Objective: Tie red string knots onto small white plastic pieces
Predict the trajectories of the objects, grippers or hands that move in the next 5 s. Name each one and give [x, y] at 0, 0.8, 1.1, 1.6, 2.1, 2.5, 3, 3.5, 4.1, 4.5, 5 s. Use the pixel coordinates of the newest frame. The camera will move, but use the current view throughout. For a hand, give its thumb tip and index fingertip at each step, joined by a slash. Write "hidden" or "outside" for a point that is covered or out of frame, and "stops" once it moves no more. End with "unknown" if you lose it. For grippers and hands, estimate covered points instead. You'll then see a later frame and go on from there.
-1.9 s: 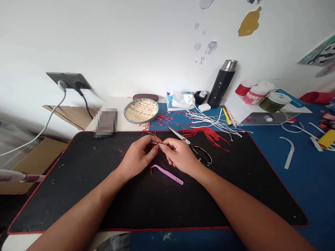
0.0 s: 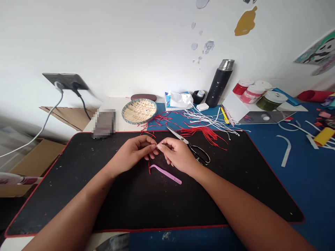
small white plastic piece: [157, 146] [157, 143] [156, 144] [154, 145] [152, 146] [151, 146] [151, 143] [155, 147] [158, 145] stops
left hand: [158, 145]/[157, 148] [157, 143]/[153, 146] [156, 142]/[152, 145] [156, 140]/[152, 144] [150, 141]/[150, 145] [150, 140]/[150, 144] [150, 138]/[149, 142] [157, 140]/[154, 146] [160, 146]/[156, 145] [161, 147]/[157, 146] [160, 147]/[157, 150]
right hand: [158, 145]/[159, 151] [156, 149]/[156, 151] [157, 148]/[158, 153] [157, 149]/[160, 156] [159, 151]/[164, 157] [158, 153]/[163, 158] [155, 148]/[158, 157] [158, 143]/[159, 148] stops

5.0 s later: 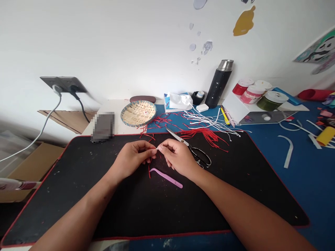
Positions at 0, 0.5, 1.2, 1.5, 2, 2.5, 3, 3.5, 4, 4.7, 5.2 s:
pink curved tweezers: [167, 177] [167, 177] [167, 177] [167, 177] [167, 177] [167, 177] [167, 177] [158, 173] [163, 167] [164, 159] [168, 143]
small white plastic piece: [158, 149] [157, 148] [155, 147] [153, 148] [152, 148] [153, 147] [151, 148] [146, 143] [144, 144] [149, 146] [145, 141]
red string: [157, 151] [157, 153] [152, 145] [151, 145] [153, 145] [154, 145] [153, 146] [148, 139] [147, 139] [150, 140] [148, 139]
left hand: [159, 150]/[156, 153] [159, 150]/[156, 153] [156, 147]/[153, 147] [156, 149]/[153, 147] [155, 148]/[156, 146] [157, 148]/[155, 150] [156, 148]/[154, 150] [147, 141]/[148, 142] [146, 141]/[148, 142] [150, 144]/[150, 145] [144, 138]/[146, 139]
right hand: [159, 146]/[159, 152] [158, 147]/[158, 152] [157, 147]/[157, 150] [157, 144]/[159, 153] [155, 149]/[157, 155] [154, 152]/[157, 158] [154, 152]/[157, 159] [153, 175]/[156, 174] [152, 160]/[154, 165] [154, 150]/[152, 151] [159, 143]/[157, 142]

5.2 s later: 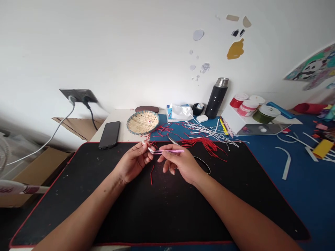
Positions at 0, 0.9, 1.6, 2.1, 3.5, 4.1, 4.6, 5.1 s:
pink curved tweezers: [170, 151] [165, 163] [168, 159] [166, 164] [169, 153] [166, 155] [165, 157] [162, 154]
small white plastic piece: [149, 149] [151, 150] [152, 152] [154, 154] [155, 156] [157, 160] [156, 161] [152, 154]
red string: [152, 146] [154, 146] [154, 151] [156, 152] [157, 153] [157, 161] [156, 162] [153, 156]
left hand: [149, 146]/[150, 146] [153, 147]/[156, 146] [154, 149]/[157, 147] [156, 152]/[159, 150] [160, 154]/[159, 156] [160, 164]/[163, 161] [161, 168]/[162, 161] [158, 162]/[157, 158]
right hand: [162, 151]/[160, 150] [160, 166]/[161, 165] [160, 160]/[157, 158] [158, 163]/[154, 163] [158, 160]/[157, 168] [157, 163]/[160, 169] [155, 164]/[163, 169] [158, 160]/[161, 166]

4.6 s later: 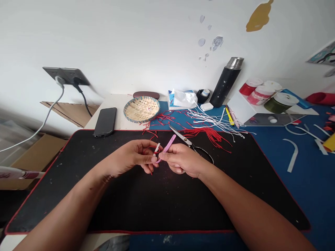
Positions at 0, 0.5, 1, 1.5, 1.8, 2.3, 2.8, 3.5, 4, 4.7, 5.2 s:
pink curved tweezers: [167, 147] [163, 144] [160, 150] [157, 152] [163, 166] [166, 169] [166, 171] [161, 157] [165, 153] [168, 145] [168, 147]
small white plastic piece: [156, 151] [153, 144] [152, 141] [151, 143] [152, 142] [152, 144] [152, 145] [148, 139] [153, 143] [157, 152] [157, 155]
red string: [156, 152] [154, 146] [153, 143] [154, 140] [154, 139] [154, 142] [154, 143] [150, 136] [156, 140] [159, 150] [158, 153]
left hand: [162, 159]/[163, 152] [159, 153]/[158, 148] [157, 148]/[158, 142] [157, 142]/[155, 143] [157, 142]/[155, 143] [157, 145]/[157, 146] [159, 150]/[158, 147] [155, 142]/[153, 141] [160, 145]/[159, 143] [163, 150]/[160, 155] [163, 157]/[162, 156]
right hand: [156, 154]/[164, 160] [158, 150]/[162, 157] [161, 151]/[157, 151] [156, 154]/[160, 163] [155, 158]/[157, 168] [152, 154]/[158, 171] [153, 157]/[158, 174] [159, 154]/[155, 145] [161, 152]/[154, 153] [160, 149]/[163, 155] [160, 150]/[168, 157]

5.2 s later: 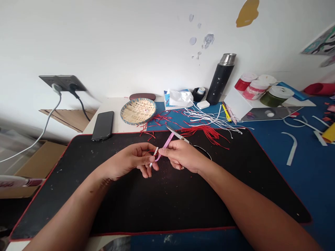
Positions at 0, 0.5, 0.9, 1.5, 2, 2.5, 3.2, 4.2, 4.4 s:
pink curved tweezers: [165, 147] [162, 146] [153, 143] [152, 151] [157, 161] [158, 167] [163, 166] [165, 143] [161, 157]
small white plastic piece: [154, 156] [152, 152] [147, 148] [146, 147] [146, 145] [147, 147] [150, 146] [143, 137] [145, 141]
red string: [154, 153] [153, 151] [150, 144] [148, 144] [149, 140] [150, 142] [153, 142] [147, 134] [148, 136]
left hand: [159, 158]/[159, 156] [157, 153]/[155, 152] [152, 148]/[152, 147] [149, 147]/[150, 144] [149, 142]/[150, 142] [153, 145]/[152, 145] [157, 143]/[153, 146] [144, 136]/[141, 137] [147, 139]/[143, 142]
right hand: [156, 150]/[165, 157] [157, 145]/[163, 157] [158, 151]/[154, 144] [156, 152]/[153, 154] [155, 155]/[153, 160] [153, 157]/[155, 162] [149, 154]/[154, 162] [162, 145]/[165, 148] [161, 145]/[161, 144]

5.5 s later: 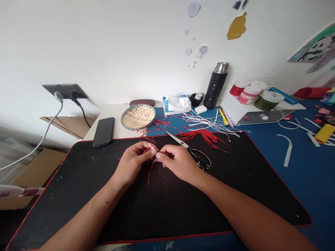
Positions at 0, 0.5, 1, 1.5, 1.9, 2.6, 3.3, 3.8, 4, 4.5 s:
left hand: [158, 150]/[154, 150] [156, 149]/[153, 150] [159, 152]/[156, 152] [159, 153]/[156, 153] [162, 156]/[157, 154] [162, 155]/[157, 154] [161, 154]/[156, 153] [160, 153]/[156, 153] [156, 148]/[153, 150] [156, 149]/[156, 151]
right hand: [156, 154]/[159, 162] [156, 153]/[156, 159] [160, 150]/[158, 153] [160, 152]/[159, 155] [160, 155]/[161, 158] [161, 154]/[161, 158] [160, 155]/[160, 157] [159, 153]/[160, 155] [159, 150]/[159, 155] [158, 154]/[154, 151]

